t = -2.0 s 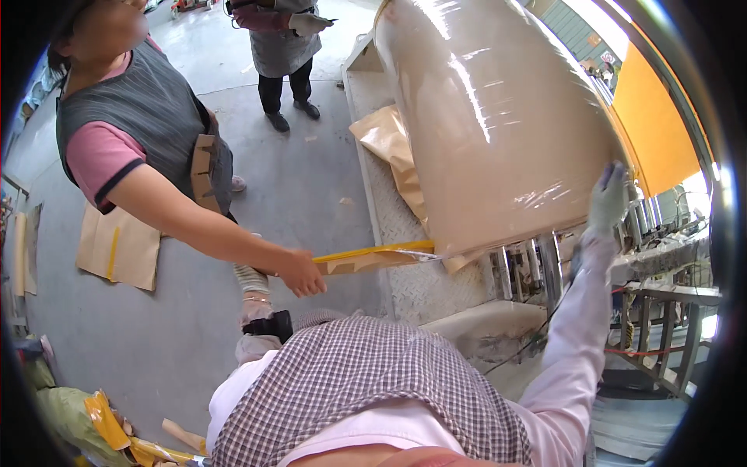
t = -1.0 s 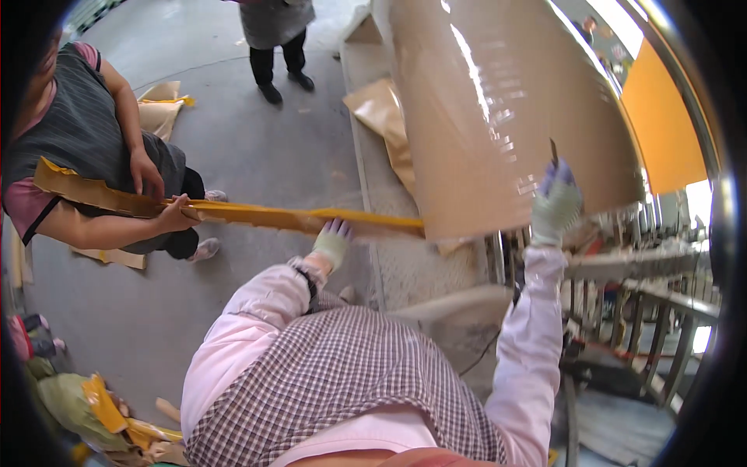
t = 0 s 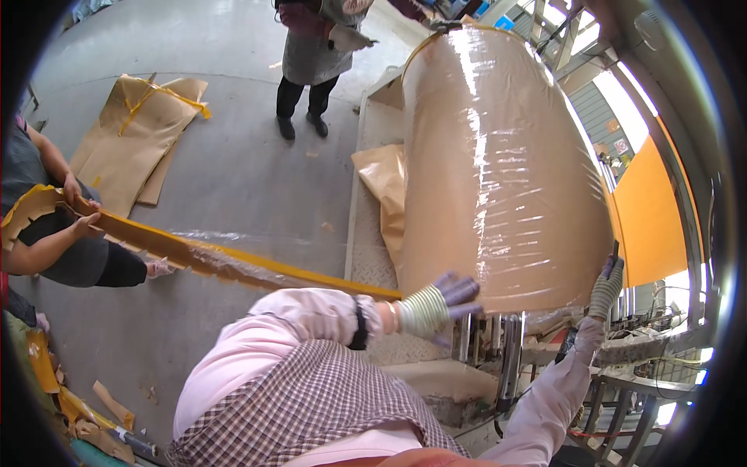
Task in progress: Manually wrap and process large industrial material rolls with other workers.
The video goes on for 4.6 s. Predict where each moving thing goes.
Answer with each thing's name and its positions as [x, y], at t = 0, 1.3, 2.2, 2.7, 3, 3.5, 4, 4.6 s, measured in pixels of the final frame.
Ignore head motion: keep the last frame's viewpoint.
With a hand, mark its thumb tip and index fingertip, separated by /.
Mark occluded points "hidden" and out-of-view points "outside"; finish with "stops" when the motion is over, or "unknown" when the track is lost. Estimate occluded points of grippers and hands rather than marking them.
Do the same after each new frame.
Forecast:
large brown paper-wrapped roll: [496, 175] [513, 172] [523, 174] [519, 181] [518, 169] [497, 211] [524, 180] [521, 175]
thin dark knife: [615, 250] [629, 270] [628, 269] [629, 266] [630, 263] [633, 261] [622, 269] [626, 265]
left hand: [446, 327]/[472, 298] [494, 324]/[510, 322] [494, 324]/[513, 326] [491, 326]/[512, 322] [567, 311]/[623, 246] [600, 442]/[697, 333] [481, 321]/[512, 299] [491, 313]/[522, 298]
right hand: [611, 259]/[615, 257] [625, 278]/[627, 277] [623, 276]/[625, 275] [624, 273]/[627, 273] [624, 270]/[628, 268] [623, 271]/[626, 269] [614, 275]/[612, 271] [617, 271]/[617, 266]

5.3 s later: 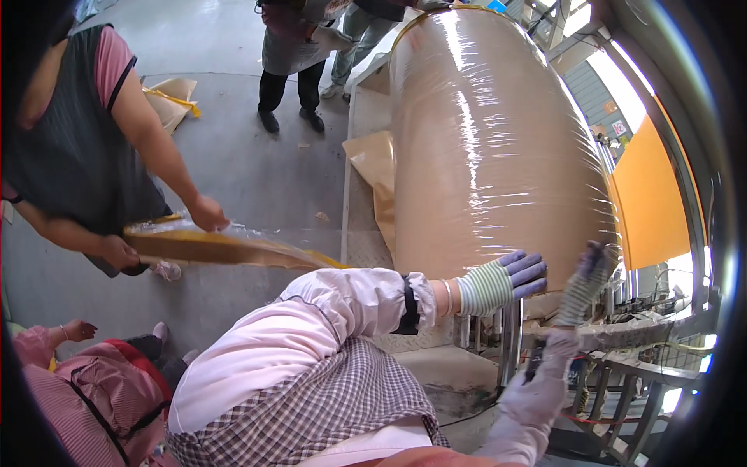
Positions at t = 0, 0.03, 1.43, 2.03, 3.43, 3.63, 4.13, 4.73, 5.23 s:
large brown paper-wrapped roll: [493, 152] [492, 152] [487, 155] [482, 154] [485, 155] [484, 155] [485, 153] [493, 202] [494, 187]
thin dark knife: hidden hidden [617, 236] [571, 232] [615, 236] [618, 237] hidden hidden [627, 237]
left hand: [513, 296]/[540, 280] [517, 296]/[543, 279] [497, 296]/[518, 280] [514, 293]/[538, 275] [492, 308]/[517, 296] [500, 308]/[524, 298] [511, 304]/[531, 288] [426, 319]/[453, 308] [418, 307]/[437, 296]
right hand: [602, 249]/[602, 243] [593, 248]/[593, 241] [608, 243]/[607, 238] [567, 241]/[568, 237] [609, 239]/[607, 239] [613, 240]/[611, 241] [593, 254]/[597, 249] [591, 241]/[591, 235] [620, 241]/[619, 239]

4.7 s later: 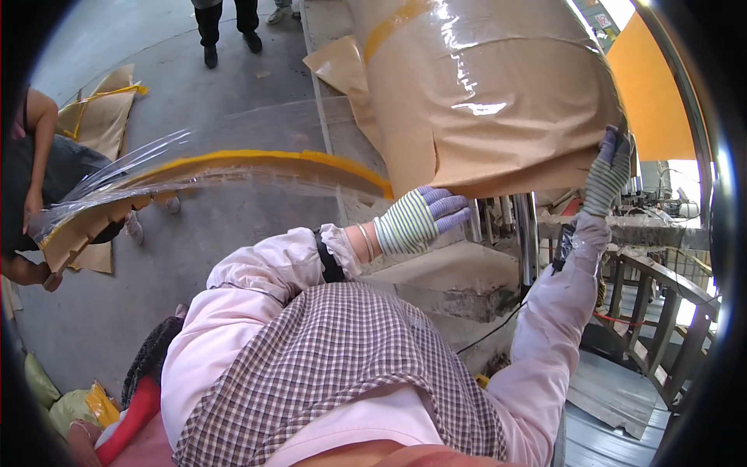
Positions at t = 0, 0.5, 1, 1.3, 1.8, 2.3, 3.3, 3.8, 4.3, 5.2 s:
large brown paper-wrapped roll: [484, 88] [482, 73] [482, 83] [482, 74] [482, 98] [479, 90] [491, 97] [491, 97] [491, 97] [504, 83]
thin dark knife: hidden [642, 133] [638, 132] [636, 131] hidden hidden [460, 120] hidden hidden hidden
clear plastic stretch film: [467, 76] [467, 76] [467, 76] [301, 144] [277, 147] [406, 177] hidden [264, 393] [246, 267] [315, 288]
left hand: [441, 230]/[469, 213] [428, 216]/[447, 200] [319, 227]/[321, 193] [295, 220]/[290, 196] [321, 122]/[314, 85] [327, 221]/[338, 218] [282, 280]/[272, 270] [240, 306]/[235, 301] [194, 330]/[183, 323] [246, 337]/[231, 328]
right hand: [611, 132]/[610, 126] [636, 135]/[633, 133] [599, 139]/[600, 130] [629, 137]/[624, 129] [590, 131]/[590, 122] [603, 137]/[604, 124] [472, 141]/[469, 134] [317, 249]/[318, 242] [444, 371]/[445, 367] [436, 203]/[440, 197]

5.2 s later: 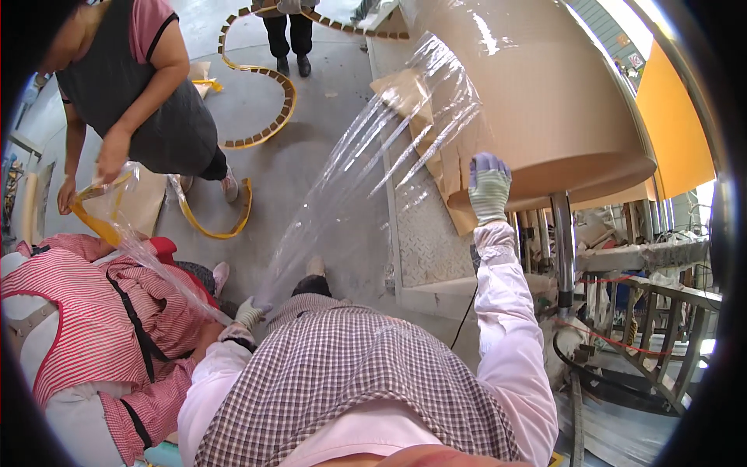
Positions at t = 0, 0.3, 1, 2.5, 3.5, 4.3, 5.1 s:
large brown paper-wrapped roll: [531, 99] [529, 72] [535, 83] [506, 68] [503, 43] stops
thin dark knife: hidden [502, 150] [595, 122] [607, 95] [407, 194] hidden [530, 83]
clear plastic stretch film: [368, 158] [417, 114] [445, 96] [486, 108] [485, 136] [530, 81] [530, 81]
left hand: [270, 306]/[258, 298] [320, 272]/[312, 256] [324, 277]/[320, 283] [380, 218]/[372, 193] [383, 214]/[382, 216] [334, 224]/[332, 220] [267, 227]/[258, 209]
right hand: [470, 166]/[473, 160] [506, 146]/[512, 142] [594, 131]/[595, 131] [606, 107]/[606, 105] [412, 211]/[415, 212] [443, 256]/[445, 256] [530, 94]/[532, 89]

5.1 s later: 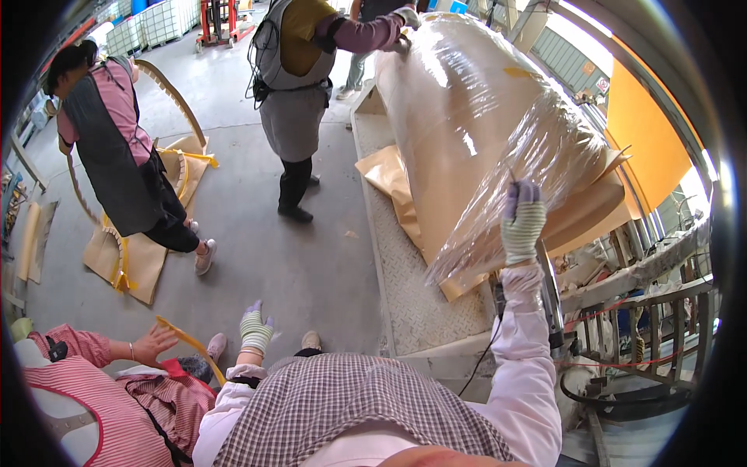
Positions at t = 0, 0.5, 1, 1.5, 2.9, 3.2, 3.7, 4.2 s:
thin dark knife: [512, 179] [560, 139] [553, 144] [547, 143] [556, 153] [566, 180] [572, 213] [578, 209]
left hand: [269, 320]/[259, 302] [305, 285]/[305, 278] [316, 275]/[315, 266] [326, 278]/[327, 271] [342, 259]/[344, 249] [365, 219]/[366, 207] [372, 168]/[369, 138] [436, 145]/[428, 124]
right hand: [513, 189]/[514, 184] [555, 148]/[553, 154] [552, 155]/[551, 153] [543, 158]/[550, 152] [555, 164]/[557, 159] [566, 200]/[576, 191] [565, 222]/[569, 220] [571, 218]/[576, 216]

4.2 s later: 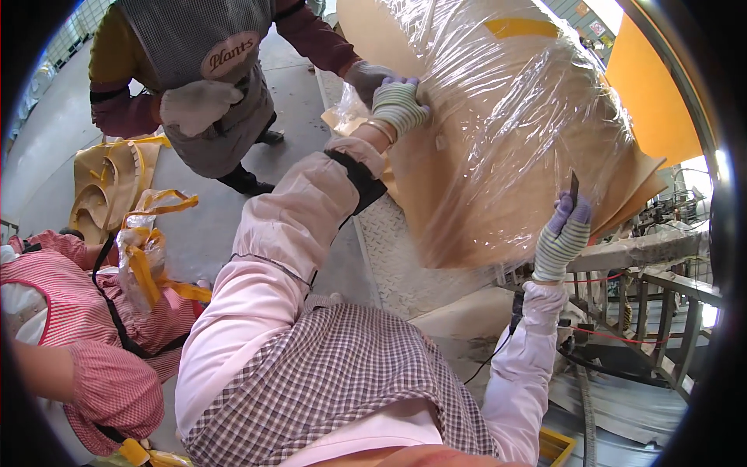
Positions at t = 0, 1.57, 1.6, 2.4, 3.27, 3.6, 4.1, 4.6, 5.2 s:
large brown paper-wrapped roll: [502, 123] [502, 123] [502, 123] [502, 123] [536, 90] [539, 105] [537, 106] [521, 95] [507, 82]
thin dark knife: [573, 188] [456, 108] [467, 109] hidden hidden hidden hidden hidden hidden
clear plastic stretch film: [514, 117] [524, 95] [524, 96] [544, 139] [344, 65] stops
left hand: [423, 103]/[414, 80] [394, 219]/[394, 201] [387, 223]/[384, 204] [507, 262]/[518, 253] [493, 195]/[491, 189] [482, 183]/[479, 178] [465, 161]/[459, 158] [440, 157]/[435, 152] [430, 145]/[425, 143]
right hand: [565, 196]/[570, 194] [466, 114]/[473, 112] [478, 119]/[484, 117] [563, 225]/[579, 189] [574, 190]/[576, 184] [578, 180]/[579, 176] [608, 180]/[605, 172] [599, 173]/[594, 166] [614, 156]/[604, 152]

